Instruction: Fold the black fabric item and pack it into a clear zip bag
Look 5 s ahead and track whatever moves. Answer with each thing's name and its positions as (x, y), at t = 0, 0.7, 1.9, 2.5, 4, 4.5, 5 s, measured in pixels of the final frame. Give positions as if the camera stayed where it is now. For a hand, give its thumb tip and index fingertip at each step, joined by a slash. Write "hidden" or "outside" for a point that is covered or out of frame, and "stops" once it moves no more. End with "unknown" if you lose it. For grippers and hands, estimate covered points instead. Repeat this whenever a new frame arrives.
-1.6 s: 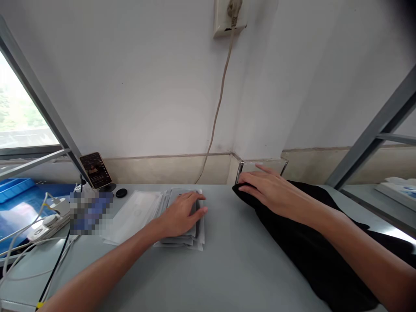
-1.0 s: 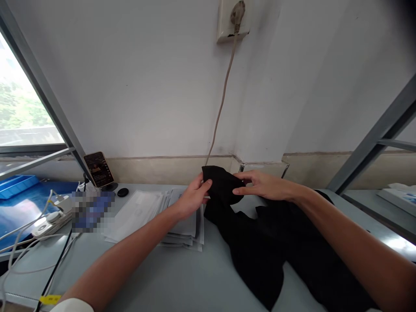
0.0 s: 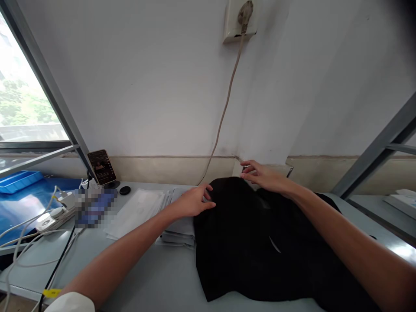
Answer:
black fabric item: (250, 243) (238, 242) (247, 245) (241, 250) (234, 244) (237, 255) (241, 247)
left hand: (218, 206)/(214, 194) (213, 216)/(206, 210) (225, 262)/(228, 242) (215, 308)/(231, 241) (215, 203)/(212, 201) (216, 237)/(216, 230) (226, 251)/(229, 246)
right hand: (239, 173)/(239, 168) (240, 206)/(237, 199) (243, 211)/(247, 213) (249, 232)/(240, 206) unknown

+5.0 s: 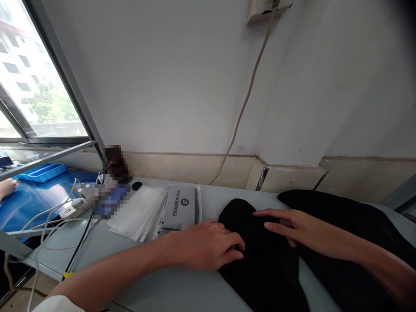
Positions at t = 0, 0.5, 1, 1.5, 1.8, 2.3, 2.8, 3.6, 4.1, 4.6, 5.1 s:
black fabric item: (260, 258) (261, 257) (264, 257) (263, 260) (259, 259) (246, 248) (244, 241) (244, 232) (245, 244) (246, 236) (248, 226)
left hand: (243, 260)/(246, 254) (243, 290)/(246, 246) (247, 304)/(244, 231) (244, 298)/(245, 245) (238, 297)/(241, 247) (228, 281)/(235, 247) (211, 267)/(229, 249) (216, 236)/(223, 236) (226, 265)/(231, 235) (224, 254)/(222, 249) (214, 204)/(215, 190)

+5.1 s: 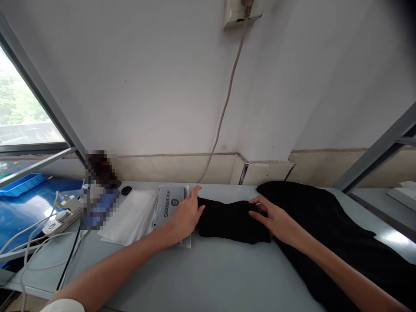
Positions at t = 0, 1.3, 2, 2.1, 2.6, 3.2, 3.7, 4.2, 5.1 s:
black fabric item: (232, 221) (239, 241) (236, 243) (238, 241) (238, 239) (239, 236) (241, 235) (243, 231) (240, 232)
clear zip bag with logo: (129, 217) (129, 217) (129, 217) (129, 217) (129, 217) (131, 219) (157, 205) (200, 223) (204, 209)
left hand: (202, 204)/(203, 191) (219, 228)/(216, 218) (216, 210)/(213, 208) (218, 210)/(216, 202) (148, 199)/(149, 199) (142, 211)/(139, 216) (164, 190)/(167, 192) (213, 208)/(217, 200) (221, 206)/(227, 197)
right hand: (248, 207)/(249, 207) (234, 230)/(233, 229) (226, 222)/(222, 210) (223, 223)/(220, 220) (228, 215)/(226, 212) (229, 214)/(226, 213) (232, 217)/(233, 214) (231, 211)/(241, 219) (227, 215)/(227, 212)

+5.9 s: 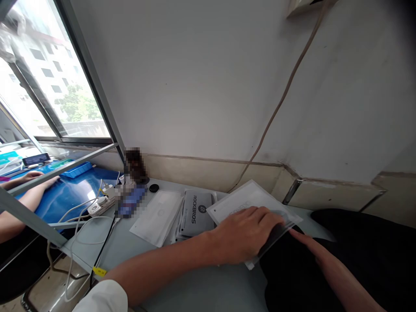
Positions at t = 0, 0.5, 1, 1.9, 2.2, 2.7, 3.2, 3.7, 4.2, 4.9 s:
black fabric item: (292, 270) (295, 275) (296, 293) (296, 300) (290, 282) (276, 234) (276, 228) (272, 224) (280, 230) (285, 239)
clear zip bag with logo: (252, 221) (256, 231) (255, 250) (256, 265) (248, 243) (242, 221) (243, 223) (247, 225) (255, 237) (263, 245)
left hand: (274, 231)/(285, 225) (260, 222)/(236, 192) (257, 240)/(248, 224) (259, 254)/(253, 238) (254, 235)/(243, 225) (242, 211)/(233, 205) (243, 213)/(233, 206) (246, 217)/(233, 205) (256, 230)/(240, 208) (261, 234)/(245, 212)
right hand: (287, 232)/(278, 229) (283, 234)/(275, 228) (271, 244)/(262, 240) (271, 262)/(258, 257) (274, 251)/(267, 240) (293, 238)/(283, 220) (297, 232)/(295, 223) (287, 234)/(289, 223) (297, 227)/(290, 222) (289, 236)/(285, 223)

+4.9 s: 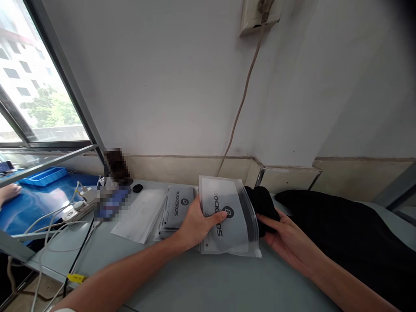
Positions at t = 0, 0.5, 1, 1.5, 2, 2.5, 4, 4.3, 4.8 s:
black fabric item: (250, 215) (255, 217) (259, 212) (262, 213) (264, 224) (261, 224) (265, 218) (266, 223) (262, 223)
clear zip bag with logo: (228, 217) (230, 221) (226, 219) (224, 218) (225, 226) (224, 223) (219, 217) stops
left hand: (229, 212)/(219, 197) (232, 216)/(221, 202) (228, 210)/(222, 201) (226, 209)/(219, 198) (231, 219)/(223, 205) (231, 214)/(221, 201) (225, 210)/(213, 205) stops
right hand: (252, 211)/(251, 203) (259, 210)/(268, 212) (255, 212)/(256, 198) (259, 212)/(265, 204) (260, 213)/(269, 208) (252, 216)/(253, 200) (274, 196)/(274, 204) (273, 195)/(266, 198) (262, 207)/(258, 197)

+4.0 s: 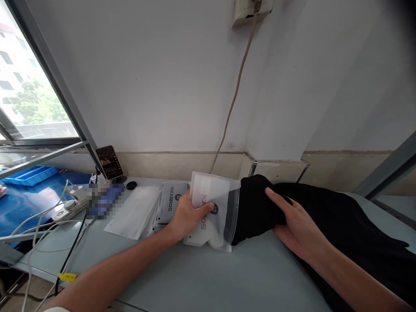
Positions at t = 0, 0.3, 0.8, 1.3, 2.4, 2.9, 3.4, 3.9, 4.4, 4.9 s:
black fabric item: (255, 211) (256, 215) (252, 215) (249, 226) (254, 251) (255, 258) (247, 250) (255, 264) (234, 217) (236, 228)
clear zip bag with logo: (212, 211) (213, 212) (211, 211) (217, 217) (223, 243) (226, 248) (218, 240) (224, 252) (215, 220) (220, 228)
left hand: (217, 204)/(206, 200) (218, 204)/(209, 199) (217, 202)/(207, 198) (223, 209)/(214, 202) (231, 224)/(229, 218) (235, 234)/(231, 224) (231, 222)/(225, 214) (241, 242)/(230, 222) (220, 204)/(211, 195) (224, 208)/(218, 199)
right hand: (264, 189)/(264, 196) (263, 188)/(256, 191) (252, 200)/(249, 190) (247, 206)/(241, 201) (238, 216)/(232, 210) (244, 217)/(245, 221) (236, 217)/(229, 208) (239, 221)/(249, 224) (239, 210)/(234, 199) (235, 217)/(229, 200)

